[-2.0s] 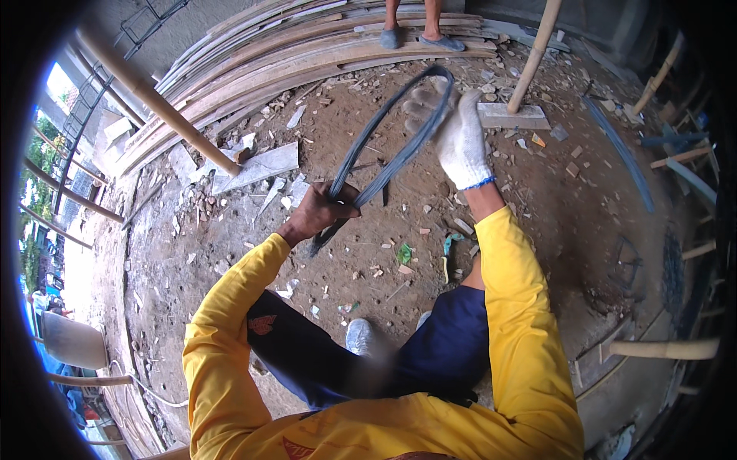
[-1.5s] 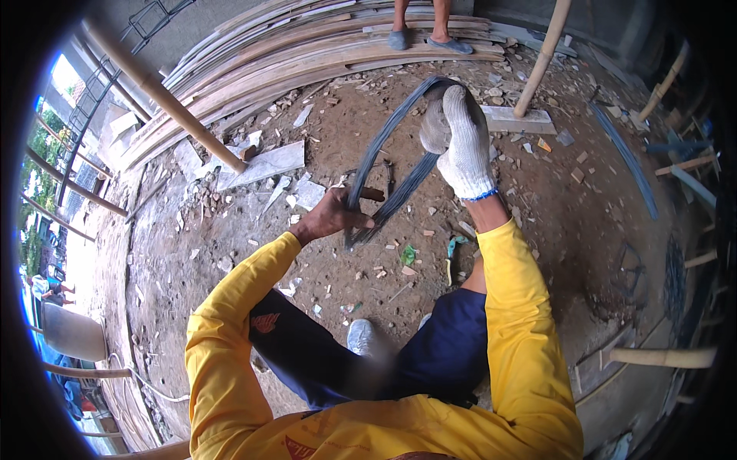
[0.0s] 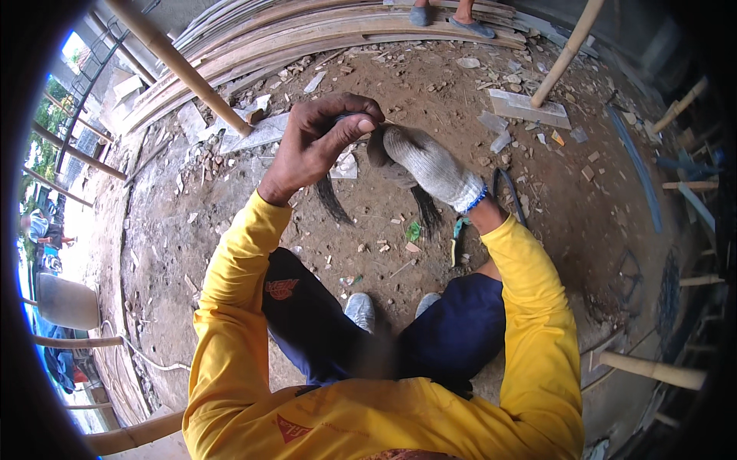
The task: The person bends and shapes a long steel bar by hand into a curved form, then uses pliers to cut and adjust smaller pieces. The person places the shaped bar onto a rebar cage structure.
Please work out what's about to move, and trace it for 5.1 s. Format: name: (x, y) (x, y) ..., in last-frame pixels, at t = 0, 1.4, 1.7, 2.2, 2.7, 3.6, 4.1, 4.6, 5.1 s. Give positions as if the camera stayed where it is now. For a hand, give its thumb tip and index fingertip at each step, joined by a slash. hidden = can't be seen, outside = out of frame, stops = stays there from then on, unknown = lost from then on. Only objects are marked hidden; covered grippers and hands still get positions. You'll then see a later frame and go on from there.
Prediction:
bent bundle of dark steel wire: (359, 117) (301, 75) (340, 101) (342, 74) (366, 96) (383, 143) (354, 135) (317, 102) (272, 79)
left hand: (368, 122)/(378, 113) (291, 65)/(304, 68) (337, 73)/(333, 81) (331, 78)/(329, 47) (358, 99)/(370, 90) (376, 140)/(381, 136) (340, 119)/(345, 115) (289, 93)/(301, 84) (233, 60)/(249, 67)
right hand: (384, 137)/(370, 155) (393, 168)/(402, 135) (342, 167)/(346, 137) (392, 124)/(373, 131) (416, 104)/(374, 129) (392, 158)/(368, 163) (376, 184)/(364, 198) (366, 205)/(356, 220) (378, 211)/(371, 234)

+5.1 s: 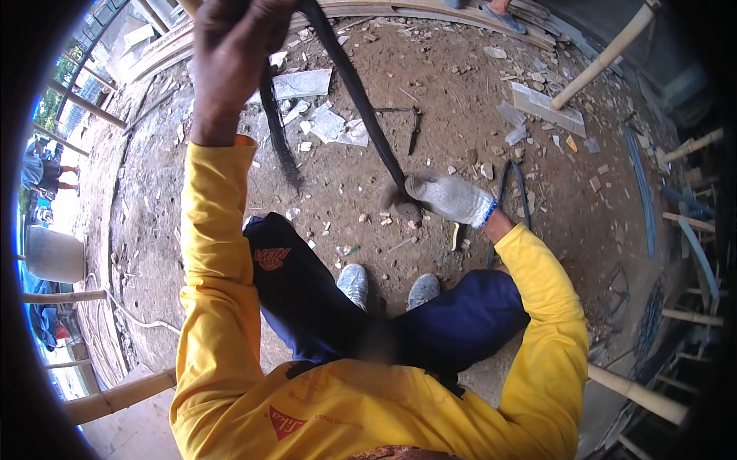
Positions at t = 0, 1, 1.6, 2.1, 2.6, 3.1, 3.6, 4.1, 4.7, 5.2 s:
bent bundle of dark steel wire: (317, 17) (281, 7) (314, 16) (438, 58) (440, 97) (437, 93) (457, 55) (446, 25) (466, 16) (419, 34)
left hand: outside outside outside/(317, 2) (423, 100)/(425, 61) (447, 129)/(439, 108) (438, 106)/(429, 102) (420, 155)/(418, 138) (420, 86)/(408, 95) (406, 131)/(402, 123) (378, 103)/(375, 100)
right hand: (399, 180)/(386, 204) (410, 176)/(392, 185) (493, 112)/(510, 95) (438, 102)/(427, 93) (443, 109)/(442, 81) (434, 114)/(440, 78) (517, 76)/(500, 80) (489, 93)/(483, 93) (489, 87)/(478, 88) (496, 88)/(490, 86)

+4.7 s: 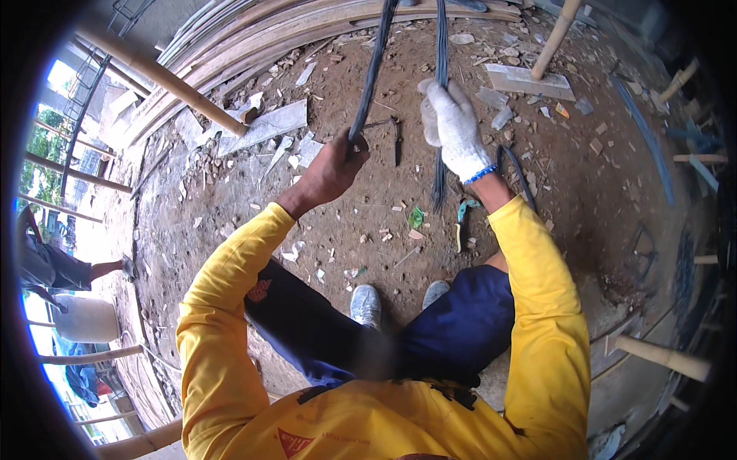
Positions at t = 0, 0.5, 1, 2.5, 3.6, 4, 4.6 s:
bent bundle of dark steel wire: (387, 17) (345, 54) (338, 109) (417, 179) stops
left hand: (364, 152)/(359, 145) (329, 132)/(327, 130) (323, 171)/(318, 171) (323, 249)/(325, 250) (371, 269)/(380, 266) (378, 269)/(384, 265) (396, 264)/(400, 268)
right hand: (433, 82)/(423, 86) (439, 81)/(434, 81) (415, 131)/(419, 139) (410, 255)/(407, 253) (413, 260)/(410, 258) (414, 261)/(416, 257) (414, 262)/(416, 259)

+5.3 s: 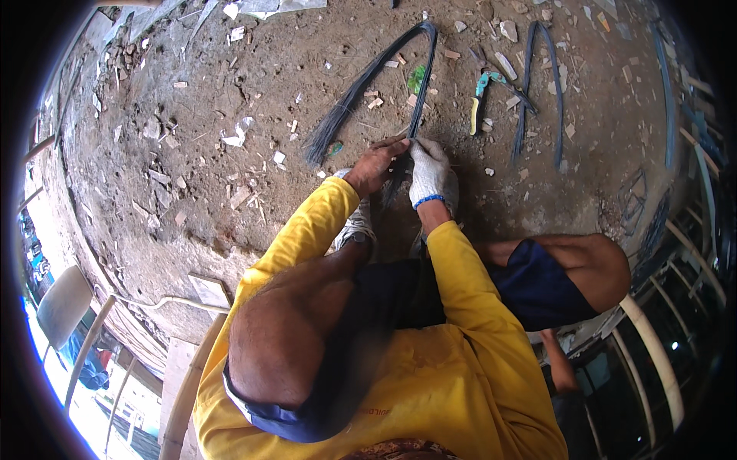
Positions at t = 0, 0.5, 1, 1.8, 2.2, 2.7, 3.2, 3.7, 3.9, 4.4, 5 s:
right hand: (413, 143)/(412, 139) (414, 139)/(413, 133) (418, 141)/(411, 134) (410, 160)/(411, 154) (421, 147)/(411, 135) (416, 146)/(405, 139) (411, 145)/(406, 140) (411, 133)/(410, 138) (421, 137)/(420, 132) (408, 137)/(410, 136) (473, 95)/(511, 74)

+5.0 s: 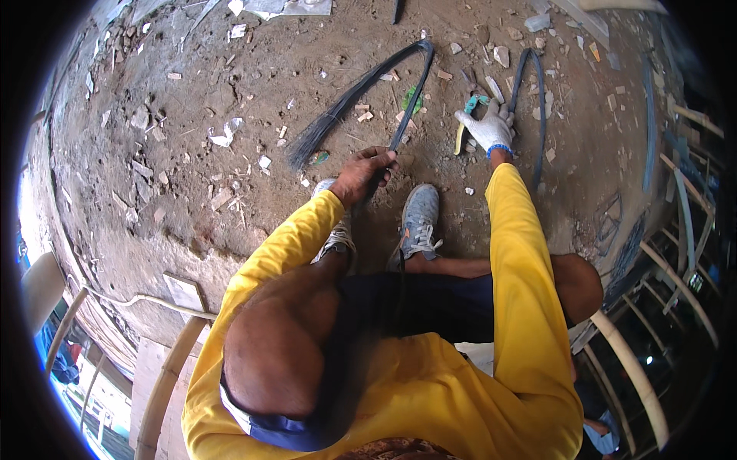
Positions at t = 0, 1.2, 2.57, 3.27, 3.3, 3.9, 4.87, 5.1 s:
bent bundle of dark steel wire: (425, 45) (424, 45) (426, 47) (425, 51) (424, 50) (421, 20) hidden hidden
teal and yellow cutting pliers: (470, 108) (423, 213) (472, 150) (475, 156) stops
right hand: (461, 116)/(499, 98) (413, 230)/(408, 220) (458, 149)/(477, 142) (425, 175)/(431, 172) (426, 174)/(431, 171) (440, 111)/(433, 111) unknown

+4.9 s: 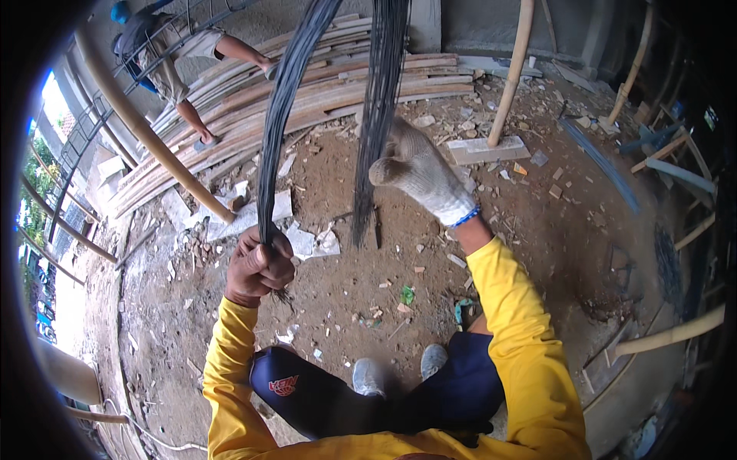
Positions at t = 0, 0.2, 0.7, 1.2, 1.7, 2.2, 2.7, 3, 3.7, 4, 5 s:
bent bundle of dark steel wire: (322, 14) (353, 25) (275, 150) (268, 183) (278, 189) (323, 99) (364, 149) (390, 226) (394, 254) stops
left hand: (256, 253)/(286, 253) (291, 251)/(310, 248) (221, 157)/(274, 135) (255, 158)/(269, 176) (270, 164)/(278, 179) (317, 232)/(314, 234) (363, 293)/(364, 293) (377, 329)/(373, 329) (380, 332)/(386, 329) (380, 333)/(380, 325) (387, 335)/(391, 331)
right hand: (370, 183)/(366, 122) (371, 144)/(372, 166) (337, 204)/(347, 211) (327, 240)/(332, 235) (308, 232)/(326, 245) (337, 169)/(345, 186) (357, 206)/(364, 224) (381, 264)/(389, 277) (410, 322)/(408, 320) (414, 330)/(414, 327) (383, 333)/(390, 334)

